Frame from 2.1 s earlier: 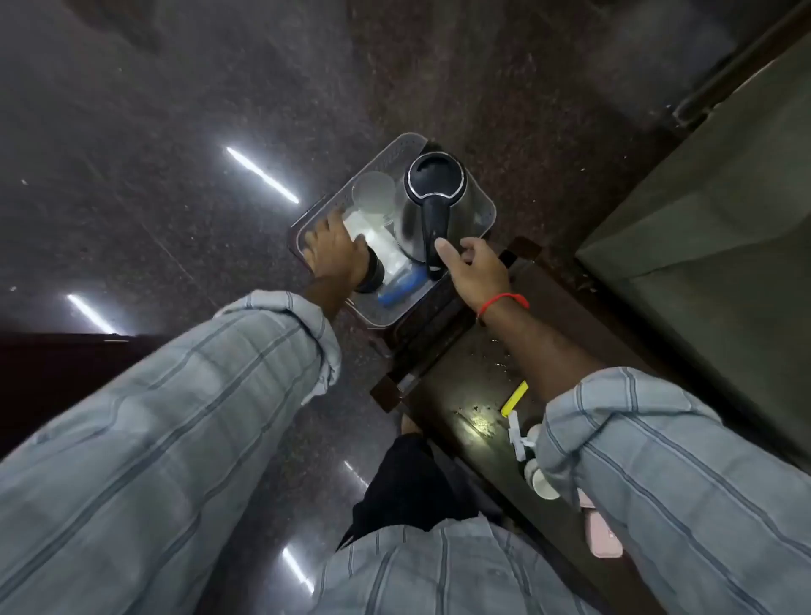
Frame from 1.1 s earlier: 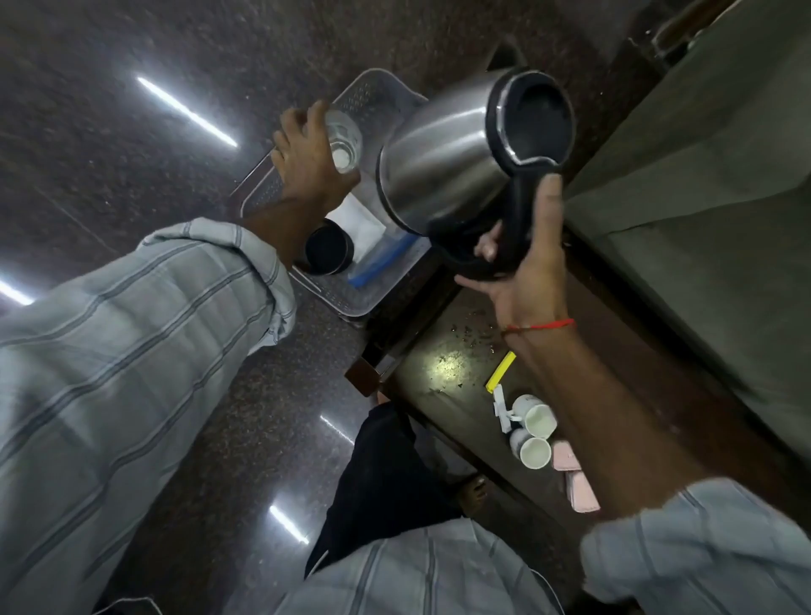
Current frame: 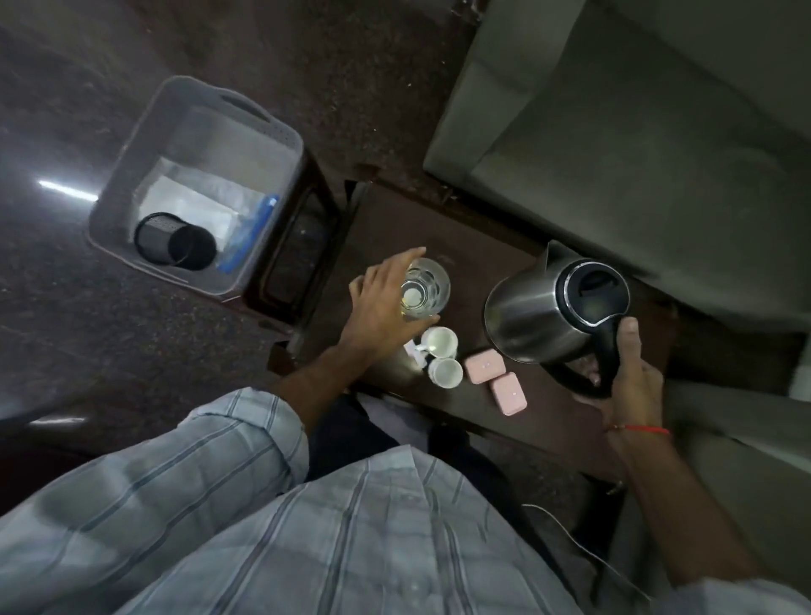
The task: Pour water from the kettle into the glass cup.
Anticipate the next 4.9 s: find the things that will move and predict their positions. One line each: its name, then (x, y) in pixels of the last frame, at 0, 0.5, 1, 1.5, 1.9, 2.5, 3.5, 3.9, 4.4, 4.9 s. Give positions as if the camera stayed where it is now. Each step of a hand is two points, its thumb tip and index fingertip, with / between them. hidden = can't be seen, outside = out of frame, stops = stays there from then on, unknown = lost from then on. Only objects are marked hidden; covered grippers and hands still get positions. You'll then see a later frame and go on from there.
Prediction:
steel electric kettle: (555, 311) (683, 393) (657, 405) (661, 409) (658, 412) (650, 411) outside outside outside outside
clear drinking glass: (422, 288) (609, 353) (662, 367) (694, 384) (700, 400) (697, 405) (766, 428) (763, 431) (755, 428) (749, 429)
left hand: (439, 321)/(420, 250) (584, 377)/(587, 322) (630, 388)/(626, 331) (659, 401)/(659, 348) (659, 417)/(663, 359) (657, 425)/(655, 361) (745, 453)/(718, 362) (753, 456)/(724, 367) (737, 448)/(733, 368) (734, 452)/(720, 368)
right hand: (629, 318)/(588, 349) (729, 411)/(677, 439) (686, 432)/(657, 443) (682, 409)/(654, 434) (675, 412)/(656, 431) (642, 442)/(643, 442) outside outside outside outside

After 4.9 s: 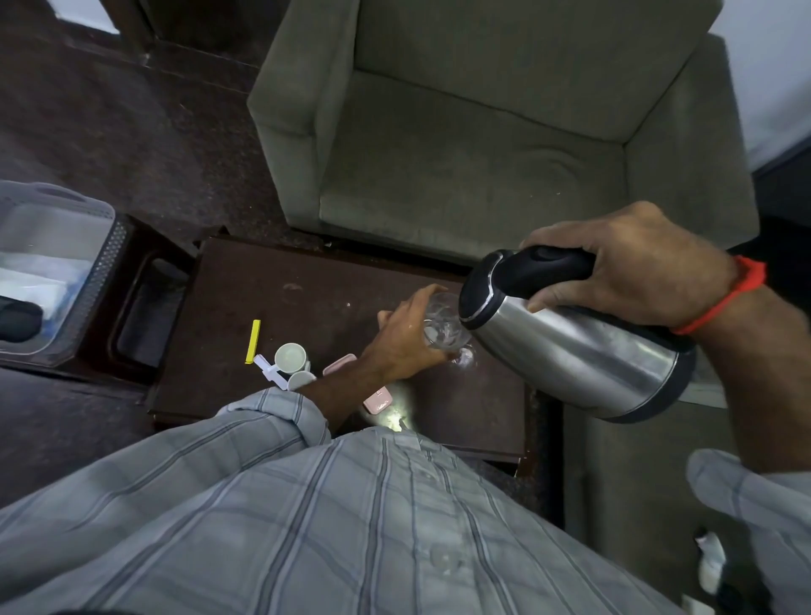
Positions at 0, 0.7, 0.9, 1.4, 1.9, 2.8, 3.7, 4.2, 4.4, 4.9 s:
steel electric kettle: (574, 337) (580, 346) (579, 344) (568, 335) (571, 337) (577, 339) (589, 327) (599, 326) stops
clear drinking glass: (445, 322) (439, 326) (436, 326) (438, 321) (439, 319) (429, 323) (425, 327) (421, 331) stops
left hand: (464, 353)/(444, 289) (453, 360)/(432, 294) (450, 359)/(432, 293) (455, 353)/(432, 289) (458, 350)/(435, 287) (444, 353)/(422, 293) (437, 358)/(418, 298) (433, 362)/(416, 303) stops
right hand: (527, 309)/(513, 255) (519, 315)/(511, 265) (518, 312)/(510, 262) (506, 305)/(501, 254) (510, 306)/(507, 256) (510, 310)/(506, 262) (522, 299)/(512, 253) (532, 297)/(511, 253) stops

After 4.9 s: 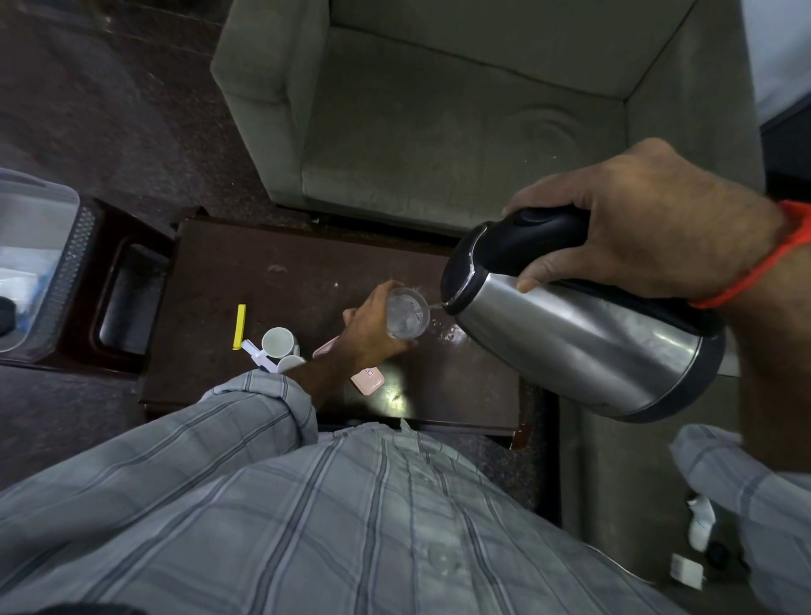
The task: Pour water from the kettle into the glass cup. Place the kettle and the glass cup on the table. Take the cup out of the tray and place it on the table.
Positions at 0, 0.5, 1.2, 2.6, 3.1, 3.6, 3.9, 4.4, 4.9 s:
steel electric kettle: (579, 323) (520, 331) (458, 342) (388, 273) stops
clear drinking glass: (405, 314) (397, 306) (364, 300) (317, 278) (316, 283) stops
left hand: (420, 346)/(402, 286) (418, 335)/(390, 274) (384, 328)/(360, 279) (329, 293)/(313, 260) (326, 301)/(313, 262) (276, 290)/(276, 250) (252, 303)/(237, 266) (135, 335)/(123, 322) outside
right hand: (510, 290)/(492, 236) (508, 314)/(511, 266) (499, 366)/(519, 341) (410, 299)/(432, 286) (410, 301)/(427, 292) (396, 302)/(411, 257) (363, 305)/(372, 251) (299, 289)/(279, 248) (153, 273)/(130, 257)

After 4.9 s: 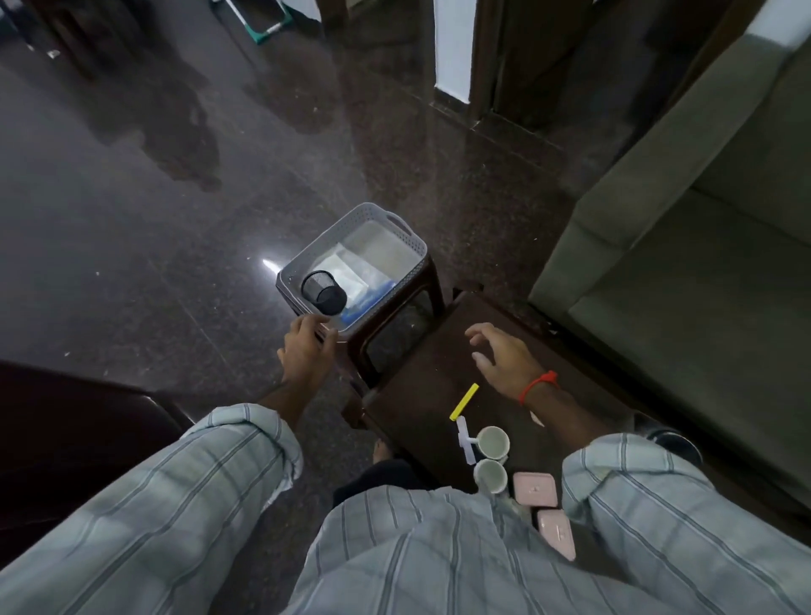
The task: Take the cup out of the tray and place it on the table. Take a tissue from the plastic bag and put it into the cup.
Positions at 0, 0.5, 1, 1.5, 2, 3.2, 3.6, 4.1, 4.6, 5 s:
black mesh cup: (324, 293) (324, 293) (347, 288) (508, 369) (708, 589) (755, 567) stops
clear bag with blue zipper: (354, 279) (354, 279) (354, 279) (354, 279) (354, 279) (354, 279) (354, 279) (350, 272) (347, 266) (413, 312)
white folded tissues: (346, 275) (346, 275) (346, 275) (346, 275) (346, 275) (346, 275) (346, 275) (344, 272) (343, 268) (409, 307)
left hand: (333, 332)/(327, 324) (337, 299)/(311, 260) (350, 304)/(338, 262) (501, 393)/(523, 318) (693, 586)/(721, 561) (575, 407)/(569, 407) (366, 287)/(362, 289) unknown
right hand: (479, 358)/(470, 336) (409, 330)/(404, 314) (390, 298)/(398, 280) (493, 388)/(526, 331) (689, 598)/(756, 598) (650, 485)/(657, 477) (439, 325)/(440, 304) (379, 313)/(381, 295) (389, 295)/(388, 280) (449, 325)/(442, 312)

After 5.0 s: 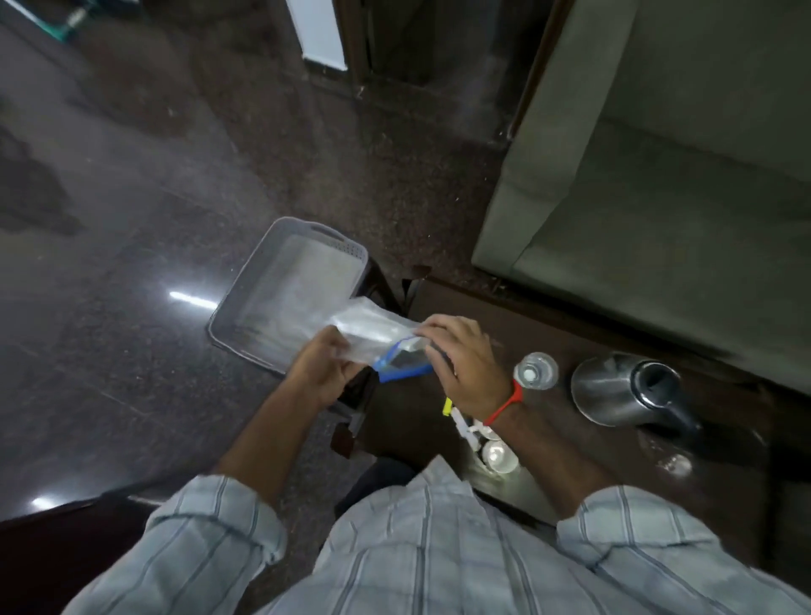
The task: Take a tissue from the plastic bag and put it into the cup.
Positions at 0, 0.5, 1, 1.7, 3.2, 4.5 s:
clear bag with blue zipper: (383, 337) (613, 408) (734, 435) (755, 449) (732, 489) (710, 491)
white folded tissues: (374, 330) (592, 396) (684, 420) (702, 446) (765, 470) (735, 441)
left hand: (349, 349)/(357, 339) (620, 392)/(617, 402) (714, 470)/(753, 408) outside (798, 536)/outside (794, 558)/(763, 457)
right hand: (431, 347)/(418, 334) (696, 434)/(683, 414) outside (801, 488)/(790, 487) outside (785, 464)/(771, 444)

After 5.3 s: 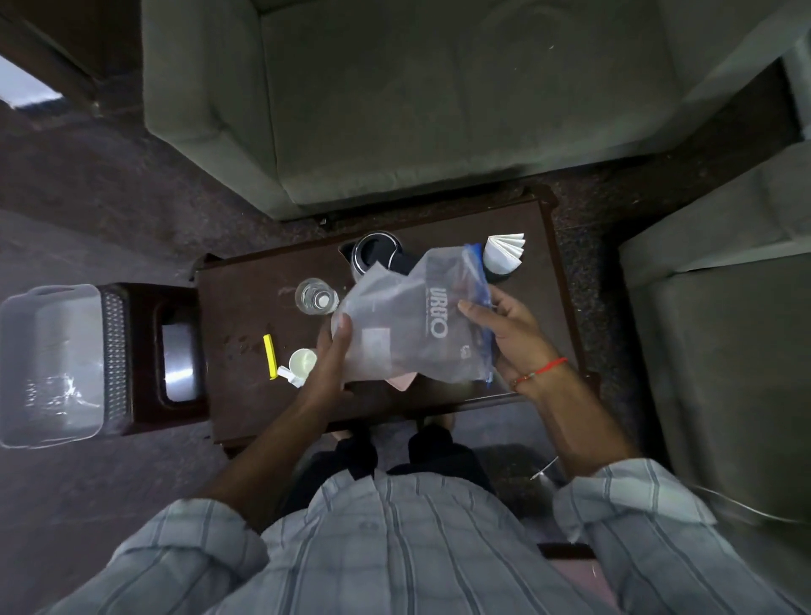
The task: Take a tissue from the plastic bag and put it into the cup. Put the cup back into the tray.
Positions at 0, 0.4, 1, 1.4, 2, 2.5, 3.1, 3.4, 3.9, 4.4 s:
clear bag with blue zipper: (414, 317) (440, 347) (474, 339) stops
white mug: (303, 363) (303, 363) (303, 363) (303, 363) (303, 363) (303, 363) (302, 361) (186, 382) (37, 410) (63, 402)
white mug: (323, 384) (323, 384) (323, 384) (323, 384) hidden hidden (314, 386) (212, 373) (61, 395) (68, 409)
left hand: (353, 317)/(358, 316) (389, 356)/(386, 345) (372, 391)/(374, 379) (315, 374)/(319, 364) (344, 371)/(337, 343) (342, 359)/(333, 322) (281, 364)/(288, 353) (162, 392)/(166, 379) (17, 426)/(22, 422) (48, 412)/(40, 414)
right hand: (458, 308)/(451, 293) (479, 337)/(479, 329) (512, 329)/(521, 321) (425, 360)/(419, 352) (378, 389)/(396, 337) (348, 374)/(366, 330) (328, 381)/(322, 365) (223, 361)/(217, 350) (59, 380)/(58, 378) (62, 396)/(67, 391)

